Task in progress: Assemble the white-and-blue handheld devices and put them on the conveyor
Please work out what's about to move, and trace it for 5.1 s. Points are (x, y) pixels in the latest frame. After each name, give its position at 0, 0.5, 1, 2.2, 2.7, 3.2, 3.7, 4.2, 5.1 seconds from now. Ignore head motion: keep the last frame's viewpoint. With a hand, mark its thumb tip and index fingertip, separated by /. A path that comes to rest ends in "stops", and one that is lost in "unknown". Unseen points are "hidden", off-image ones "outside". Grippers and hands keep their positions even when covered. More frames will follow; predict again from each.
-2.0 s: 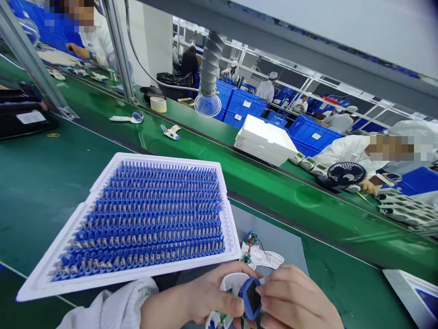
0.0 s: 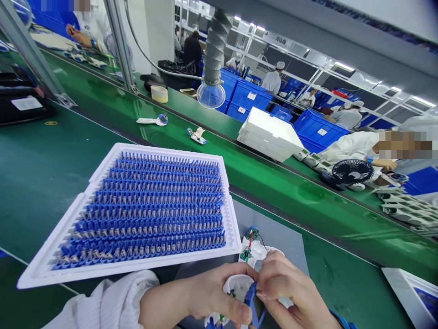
white-and-blue handheld device: (240, 298) (240, 298) (239, 298) (239, 294) (239, 296) (238, 295) (237, 289) (241, 282) (240, 283)
left hand: (252, 326)/(257, 291) (251, 321)/(256, 288) (251, 324)/(256, 291) (252, 315)/(257, 283) (255, 320)/(254, 288) (252, 308)/(256, 285) (242, 293)/(256, 270) (245, 316)/(255, 263) (256, 323)/(256, 271)
right hand: (268, 292)/(267, 301) (268, 291)/(267, 301) (267, 289)/(266, 299) (266, 286)/(265, 298) (266, 287)/(264, 296) (268, 287)/(268, 299) (279, 299)/(280, 316) (266, 295)/(260, 295) (264, 311)/(245, 296)

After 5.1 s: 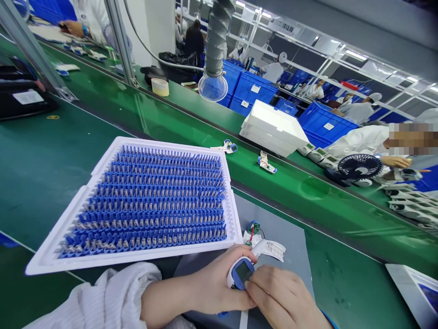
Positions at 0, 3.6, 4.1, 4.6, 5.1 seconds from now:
white-and-blue handheld device: (240, 275) outside hidden hidden hidden
white-and-blue handheld device: (226, 148) (295, 220) (278, 238) (243, 275) (234, 282)
right hand: (264, 303)/(245, 288) (292, 214)/(294, 219) unknown

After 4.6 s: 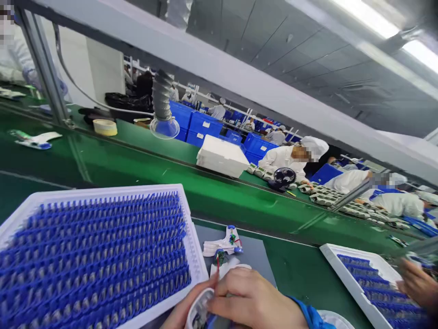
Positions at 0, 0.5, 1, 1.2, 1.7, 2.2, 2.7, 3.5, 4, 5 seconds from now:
white-and-blue handheld device: (202, 309) (198, 323) (204, 321) (205, 326) (206, 312) (203, 316) (210, 320) outside (301, 279) (315, 292)
white-and-blue handheld device: (226, 243) (226, 243) (226, 243) (226, 243) (226, 243) (226, 243) (226, 243) (226, 243) (226, 243) (196, 315)
left hand: (202, 311)/(216, 292) (191, 324)/(217, 299) (196, 325)/(223, 298) outside/(223, 308) (195, 320)/(221, 292) outside/(218, 299) outside/(218, 309) outside/(226, 306) outside/(235, 312) (206, 318)/(225, 294)
right hand: outside/(204, 309) outside/(205, 317) (220, 306)/(217, 312) (216, 303)/(212, 310) (217, 318)/(210, 314) outside/(203, 323) outside outside (286, 254)/(286, 256) outside/(199, 315)

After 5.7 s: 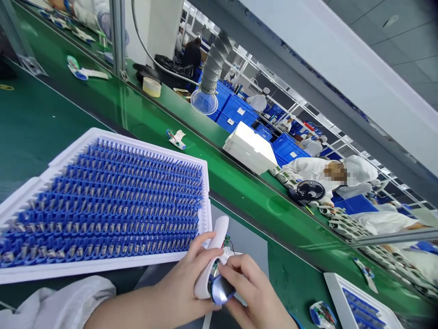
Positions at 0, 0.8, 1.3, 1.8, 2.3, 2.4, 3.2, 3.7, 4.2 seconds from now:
white-and-blue handheld device: (213, 270) (201, 292) (202, 298) (203, 293) (202, 287) (202, 285) (206, 285) (207, 283) (207, 287)
left hand: (210, 302)/(223, 254) (208, 299)/(227, 278) (210, 313)/(229, 289) (211, 289)/(229, 279) (211, 284)/(226, 272) (211, 283)/(226, 270) outside/(223, 274) (216, 311)/(223, 269) (218, 313)/(225, 273)
right hand: (228, 289)/(215, 270) (224, 305)/(216, 293) (233, 285)/(229, 292) (228, 299)/(226, 313) (225, 288)/(222, 282) (227, 286)/(220, 285) (222, 302)/(216, 298) (219, 300)/(212, 295) (218, 307)/(210, 300)

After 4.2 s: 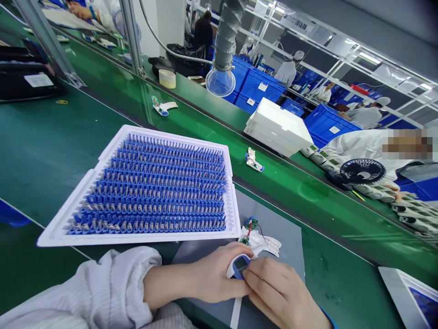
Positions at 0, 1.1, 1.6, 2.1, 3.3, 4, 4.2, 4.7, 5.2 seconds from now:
white-and-blue handheld device: (238, 268) hidden hidden (396, 285) (396, 285) (396, 285) (396, 285) hidden hidden
white-and-blue handheld device: (253, 161) (269, 165) (269, 183) (242, 246) (231, 274) (233, 273) (233, 271) (234, 267) (237, 264)
right hand: (251, 288)/(242, 280) (264, 169)/(266, 167) (278, 187)/(279, 193) (251, 286)/(251, 258) (254, 285)/(244, 274) (258, 266)/(254, 265) (258, 271)/(253, 271) (253, 271)/(250, 270) (258, 274)/(250, 268)

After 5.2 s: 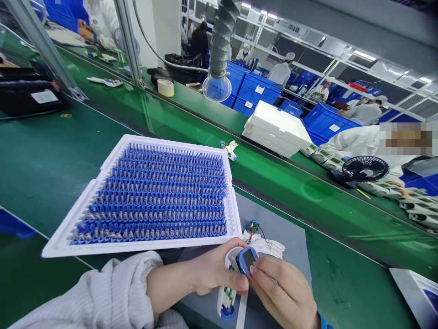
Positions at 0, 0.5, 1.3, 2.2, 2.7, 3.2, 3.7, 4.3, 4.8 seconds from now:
white-and-blue handheld device: (237, 270) (237, 275) (240, 284) (370, 288) stops
white-and-blue handheld device: (229, 149) (229, 149) (229, 149) (229, 149) (274, 156) (224, 226) (240, 247) (246, 268) (229, 276)
left hand: (247, 291)/(249, 259) (254, 320)/(250, 266) (244, 319)/(249, 269) outside/(269, 279) unknown
right hand: (258, 279)/(251, 273) (260, 295)/(248, 284) (264, 310)/(244, 297) (340, 242)/(340, 242) (273, 169)/(275, 169) (250, 260)/(241, 232) (272, 298)/(260, 251) (261, 277)/(245, 270) (254, 290)/(244, 279)

